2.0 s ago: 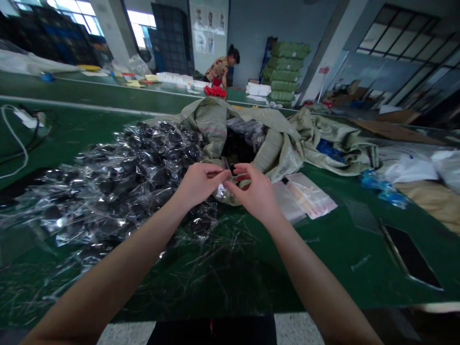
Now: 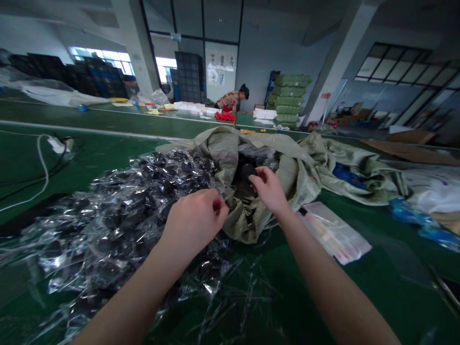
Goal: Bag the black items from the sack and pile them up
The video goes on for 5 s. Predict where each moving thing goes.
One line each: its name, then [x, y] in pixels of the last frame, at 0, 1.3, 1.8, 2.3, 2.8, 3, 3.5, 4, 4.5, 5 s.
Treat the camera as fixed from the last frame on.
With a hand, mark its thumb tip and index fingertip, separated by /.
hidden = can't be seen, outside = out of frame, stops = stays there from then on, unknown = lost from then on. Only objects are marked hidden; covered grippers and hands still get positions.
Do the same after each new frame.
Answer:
small clear plastic bag: [226, 195] [234, 202] [236, 205] [231, 203] [235, 190] [241, 193] [245, 196] [241, 194] [238, 193] [241, 199]
black oval item: [248, 173] [241, 208] [238, 212] [237, 211] [242, 207] [247, 199] [249, 199] [243, 196] [241, 194] [242, 198]
left hand: [220, 202]/[215, 212] [232, 202]/[225, 215] [235, 201]/[230, 213] [229, 198]/[221, 214] [236, 204]/[234, 213] [240, 208]/[238, 215] [243, 210]/[243, 216] [237, 203]/[236, 210] [233, 199]/[232, 208] [234, 197]/[232, 208]
right hand: [249, 176]/[250, 175] [242, 217]/[240, 201] [234, 220]/[234, 204] [236, 222]/[232, 203] [237, 208]/[241, 200] [241, 202]/[248, 197] [243, 199]/[250, 191] [245, 199]/[247, 189] [249, 193]/[249, 190] [254, 195]/[252, 190]

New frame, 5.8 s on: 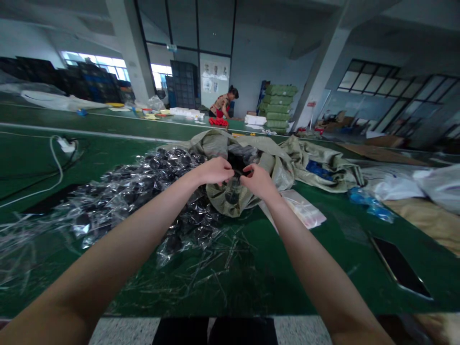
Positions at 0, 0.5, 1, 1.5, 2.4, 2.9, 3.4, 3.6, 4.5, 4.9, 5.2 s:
small clear plastic bag: [236, 178] [228, 197] [230, 202] [233, 199] [239, 209] [240, 207] [240, 210] [241, 210] [244, 210] stops
black oval item: [236, 176] [227, 202] [230, 207] [231, 207] [238, 213] [238, 210] [239, 213] [240, 214] [243, 214] stops
left hand: [232, 175]/[229, 182] [232, 185]/[229, 188] [237, 191]/[236, 192] [238, 181]/[237, 188] [237, 204]/[236, 204] [234, 199]/[229, 199] [234, 199]/[229, 200] [238, 195]/[238, 189] [249, 195]/[249, 197] [220, 165]/[216, 169] [237, 204]/[233, 204]
right hand: [242, 178]/[243, 172] [238, 198]/[233, 193] [235, 202]/[236, 201] [239, 201]/[239, 203] [246, 200]/[245, 204] [251, 200]/[250, 202] [251, 196]/[249, 200] [250, 197]/[248, 200] [251, 200]/[246, 200] [254, 197]/[253, 198] [255, 195]/[254, 197]

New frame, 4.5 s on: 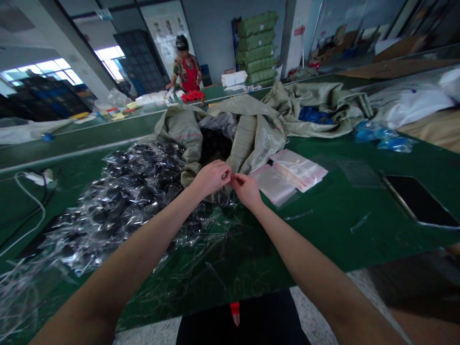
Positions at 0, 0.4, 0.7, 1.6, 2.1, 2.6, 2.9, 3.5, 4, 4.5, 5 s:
small clear plastic bag: [227, 193] [229, 192] [229, 192] [216, 182] [217, 180] [221, 192] [223, 192] [223, 195] stops
black oval item: [226, 197] [228, 197] [229, 198] [217, 188] [219, 188] [221, 194] [223, 194] [223, 197] stops
left hand: [228, 174]/[229, 177] [180, 150]/[176, 157] [215, 189]/[212, 189] [210, 181]/[209, 184] [210, 180]/[208, 184] [216, 188]/[212, 192] [214, 188]/[211, 184] [210, 192]/[213, 192] [215, 195]/[212, 204] [216, 199]/[212, 208] [217, 201]/[212, 208]
right hand: [231, 179]/[227, 181] [236, 174]/[235, 176] [235, 172]/[236, 175] [226, 182]/[227, 183] [230, 176]/[230, 177] [229, 184]/[232, 182] [230, 185]/[232, 183] [235, 188]/[234, 187] [236, 189]/[235, 187] [234, 190]/[237, 195] [236, 196]/[236, 197]

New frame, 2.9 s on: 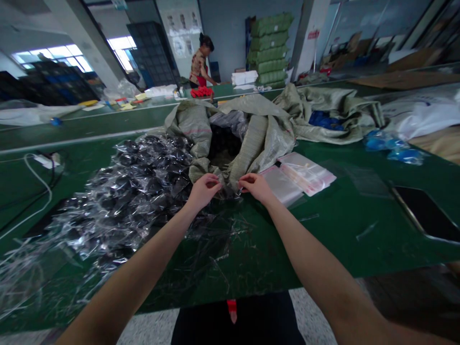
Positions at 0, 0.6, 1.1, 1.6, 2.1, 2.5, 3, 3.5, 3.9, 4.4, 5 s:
small clear plastic bag: [230, 190] [230, 192] [232, 193] [231, 194] [232, 194] [232, 194] [230, 188] [164, 131] hidden hidden hidden
black oval item: [230, 192] [230, 194] [232, 194] [231, 195] [232, 195] [232, 195] [230, 188] [165, 135] hidden hidden hidden
left hand: [222, 185]/[219, 180] [219, 189]/[221, 189] [223, 191]/[219, 201] [223, 196]/[219, 204] [224, 197]/[219, 205] [224, 197]/[220, 204] [224, 191]/[220, 195] [161, 126]/[162, 132] [219, 140]/[216, 140] [230, 145]/[228, 145] [224, 171]/[224, 167]
right hand: [238, 183]/[240, 181] [243, 186]/[242, 185] [243, 187]/[243, 185] [242, 188]/[244, 193] [243, 195]/[243, 195] [240, 196]/[242, 196] [237, 189]/[239, 185] [249, 181]/[250, 181] [269, 186]/[269, 185] [269, 183]/[270, 185] [258, 171]/[258, 170]

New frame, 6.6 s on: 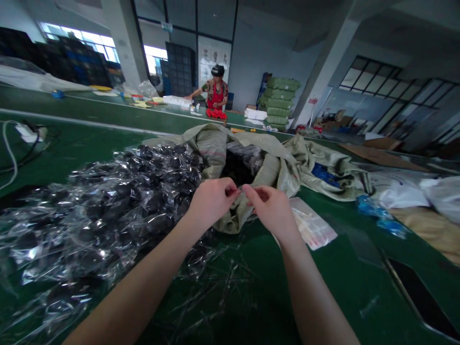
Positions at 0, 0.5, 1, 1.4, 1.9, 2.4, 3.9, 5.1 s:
small clear plastic bag: [241, 204] [244, 204] [243, 203] [246, 201] [234, 186] [214, 174] [225, 182] [230, 179]
left hand: [237, 191]/[234, 194] [249, 199]/[248, 195] [236, 194]/[233, 197] [239, 197]/[234, 202] [223, 192]/[216, 197] [207, 183]/[202, 185] [223, 180]/[219, 189] [222, 186]/[221, 187]
right hand: [244, 189]/[247, 199] [249, 192]/[246, 197] [248, 200]/[249, 198] [254, 202]/[252, 198] [244, 208]/[243, 195] [229, 193]/[223, 187] [227, 196]/[231, 185] [233, 190]/[240, 179]

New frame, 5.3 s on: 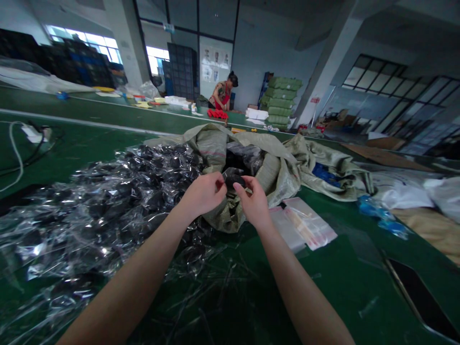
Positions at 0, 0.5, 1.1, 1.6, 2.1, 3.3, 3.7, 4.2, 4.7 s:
small clear plastic bag: [231, 179] [232, 181] [238, 185] [243, 183] [243, 194] [243, 204] [239, 197] [233, 204] [231, 194]
black oval item: [235, 182] [234, 183] [238, 183] [241, 185] [242, 198] [244, 206] [239, 194] [232, 208] [230, 192]
left hand: [224, 186]/[223, 189] [225, 183]/[224, 187] [228, 185]/[229, 191] [230, 179]/[230, 186] [233, 184]/[232, 191] [233, 206]/[226, 210] [231, 193]/[231, 205] [226, 196]/[225, 202] [222, 193]/[223, 200]
right hand: [235, 184]/[240, 180] [230, 193]/[236, 180] [245, 185]/[243, 184] [251, 177]/[251, 184] [251, 182]/[252, 190] [245, 188]/[246, 193] [244, 195]/[247, 200] stops

